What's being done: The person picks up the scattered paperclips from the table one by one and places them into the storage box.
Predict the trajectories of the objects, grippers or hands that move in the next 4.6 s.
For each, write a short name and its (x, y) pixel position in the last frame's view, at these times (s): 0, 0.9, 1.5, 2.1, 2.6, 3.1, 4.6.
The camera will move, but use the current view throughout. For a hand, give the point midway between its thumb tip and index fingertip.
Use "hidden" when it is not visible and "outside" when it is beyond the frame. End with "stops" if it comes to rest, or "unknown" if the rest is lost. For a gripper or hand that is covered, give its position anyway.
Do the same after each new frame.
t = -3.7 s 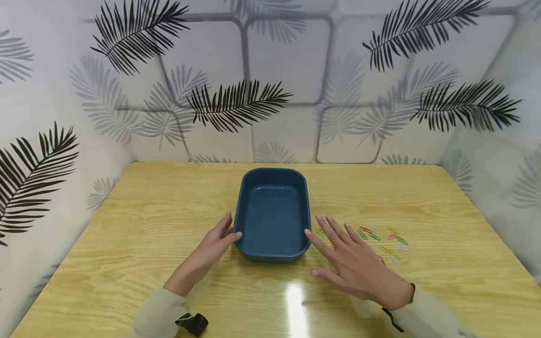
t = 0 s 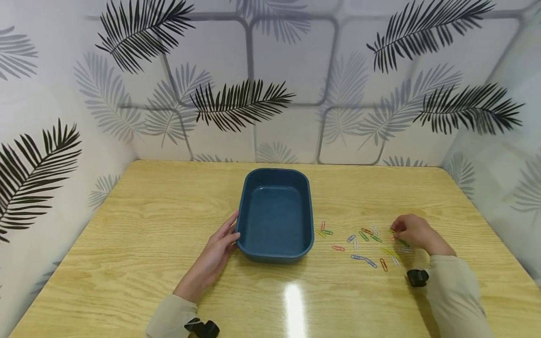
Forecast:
yellow paperclip: (393, 232) (383, 220) (366, 210) (348, 211) (336, 214) (323, 220) (307, 231)
right hand: (385, 228) (375, 214) (358, 207) (345, 208) (334, 211) (322, 216) (306, 225)

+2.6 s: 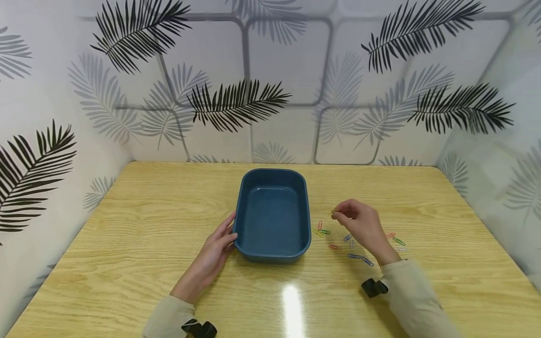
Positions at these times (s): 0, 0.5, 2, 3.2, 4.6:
yellow paperclip: (333, 213) (321, 219) (304, 230) (265, 246) (265, 246)
right hand: (331, 210) (319, 215) (303, 224) (310, 219) (383, 209)

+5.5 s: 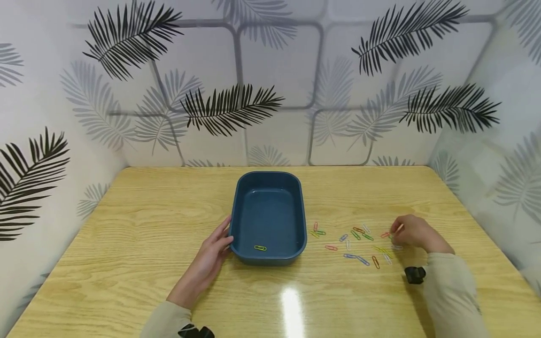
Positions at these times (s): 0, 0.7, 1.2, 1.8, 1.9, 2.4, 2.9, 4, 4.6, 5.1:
green paperclip: (394, 236) (385, 225) (379, 212) (367, 207) (363, 208) (338, 205) (314, 201) (299, 203) (299, 203) (250, 231)
right hand: (386, 232) (376, 219) (371, 206) (359, 202) (356, 203) (335, 202) (312, 198) (298, 199) stops

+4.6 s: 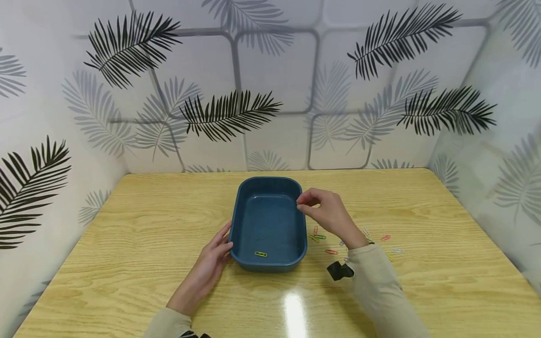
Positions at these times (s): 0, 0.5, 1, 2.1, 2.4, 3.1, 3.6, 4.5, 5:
green paperclip: (298, 207) (250, 234) stops
right hand: (297, 203) (298, 204) (309, 205) (360, 215) (360, 216) (362, 218) (371, 221) (377, 234) (378, 235)

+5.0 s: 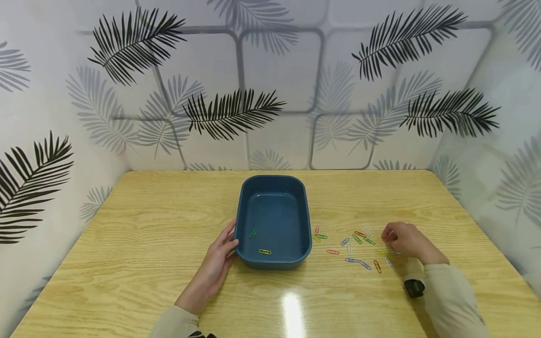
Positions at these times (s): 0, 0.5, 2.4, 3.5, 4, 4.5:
pink paperclip: (386, 239) (379, 235) (323, 223) (304, 236) (276, 248) (276, 248)
right hand: (379, 236) (371, 229) (320, 220) (304, 231) (307, 227) (309, 227)

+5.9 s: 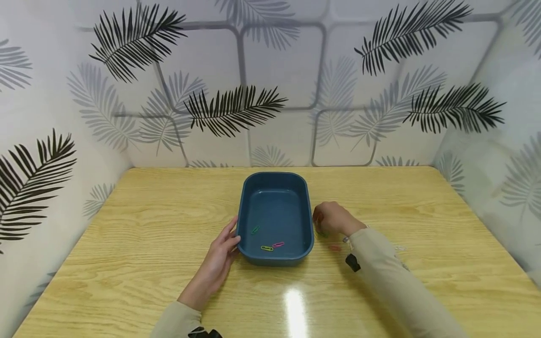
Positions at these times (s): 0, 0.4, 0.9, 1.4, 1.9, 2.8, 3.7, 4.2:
pink paperclip: (319, 225) (319, 223) (320, 221) (318, 218) (321, 215) (316, 202) (305, 214) (266, 230)
right hand: (316, 218) (319, 215) (317, 216) (316, 215) (317, 212) (313, 198) (305, 201) (306, 201)

